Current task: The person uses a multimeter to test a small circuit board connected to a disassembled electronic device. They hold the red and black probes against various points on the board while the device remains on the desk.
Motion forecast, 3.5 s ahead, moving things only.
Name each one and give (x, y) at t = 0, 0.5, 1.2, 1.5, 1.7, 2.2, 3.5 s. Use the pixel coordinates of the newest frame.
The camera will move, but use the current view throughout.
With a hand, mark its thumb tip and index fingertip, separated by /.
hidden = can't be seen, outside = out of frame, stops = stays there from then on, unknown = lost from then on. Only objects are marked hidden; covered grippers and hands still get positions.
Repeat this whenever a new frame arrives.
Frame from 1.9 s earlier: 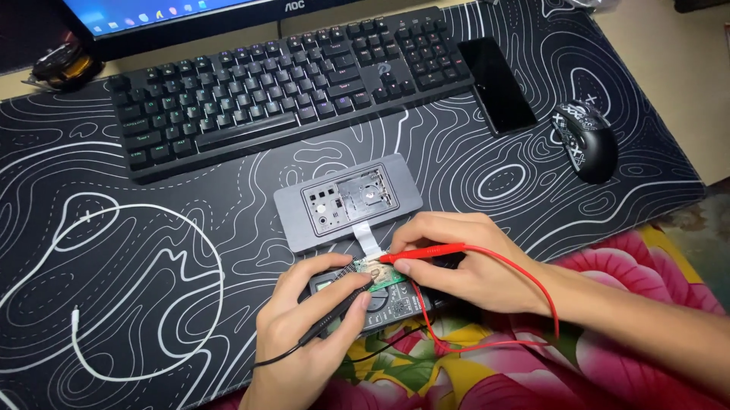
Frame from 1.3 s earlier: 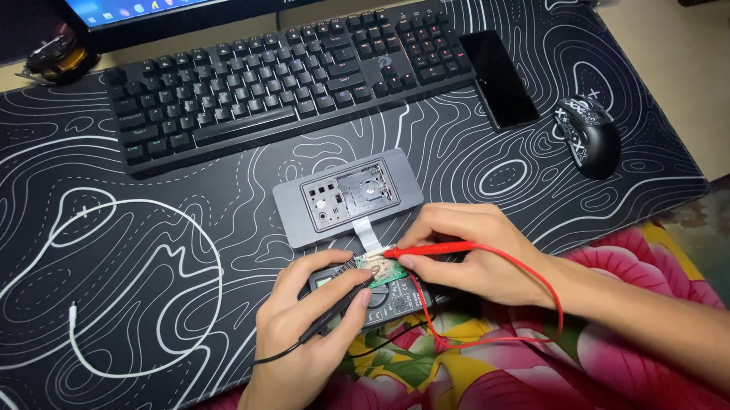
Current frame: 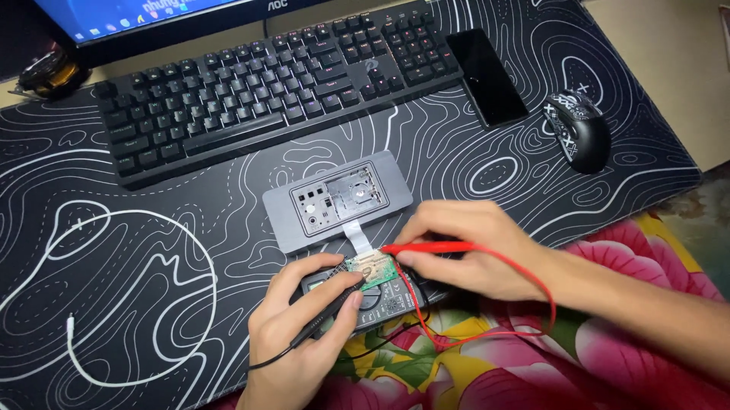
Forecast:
red multimeter probe: (431, 247) (595, 110) (589, 115) (505, 193) (453, 231) (417, 258) (420, 247)
right hand: (401, 260)/(398, 252) (558, 132)/(565, 101) (555, 133)/(553, 107) (479, 213)/(459, 189) (433, 241)/(395, 239) (396, 265)/(390, 259) (401, 249)/(391, 248)

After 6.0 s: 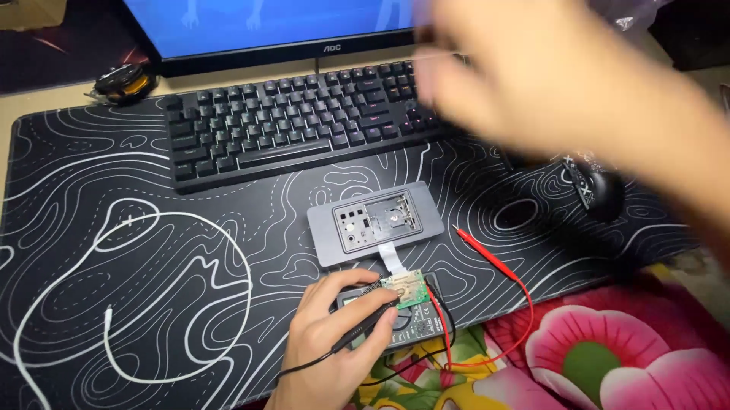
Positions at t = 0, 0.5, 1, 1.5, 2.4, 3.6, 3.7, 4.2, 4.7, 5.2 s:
red multimeter probe: (487, 254) (487, 253) (517, 324) (477, 348) (454, 329) (450, 279) (453, 278) (446, 284) (452, 282) (450, 295)
right hand: (423, 69)/(416, 27) (483, 258)/(503, 261) (540, 281)/(513, 279) (504, 356)/(484, 342) (507, 325)/(446, 339) (453, 281)/(424, 293) (454, 279)/(423, 287) (445, 289)/(418, 282) (452, 285)/(425, 280) (436, 298)/(422, 286)

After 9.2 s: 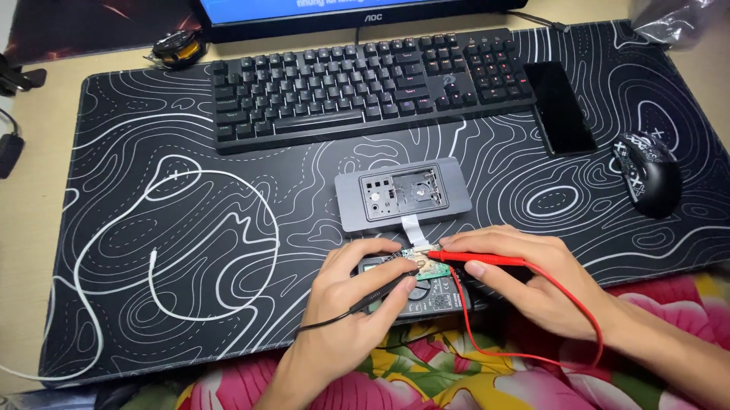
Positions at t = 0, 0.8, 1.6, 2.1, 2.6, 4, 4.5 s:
red multimeter probe: (476, 257) (479, 254) (494, 248) (482, 258) (491, 254) stops
right hand: (471, 268)/(442, 252) (474, 263)/(445, 248) (485, 253)/(459, 246) (474, 266)/(449, 255) (483, 262)/(459, 248) (487, 262)/(465, 253) (484, 264)/(462, 255)

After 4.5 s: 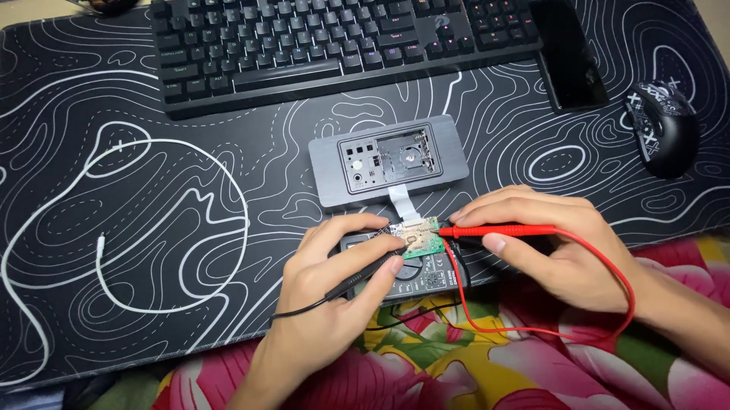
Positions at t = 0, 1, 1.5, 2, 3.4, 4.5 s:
red multimeter probe: (496, 230) (476, 236) (484, 232) (497, 229) (487, 234) (500, 234)
right hand: (487, 238)/(461, 228) (471, 244)/(441, 228) (479, 240)/(452, 227) (488, 235)/(462, 226) (479, 241)/(451, 228) (491, 240)/(462, 231)

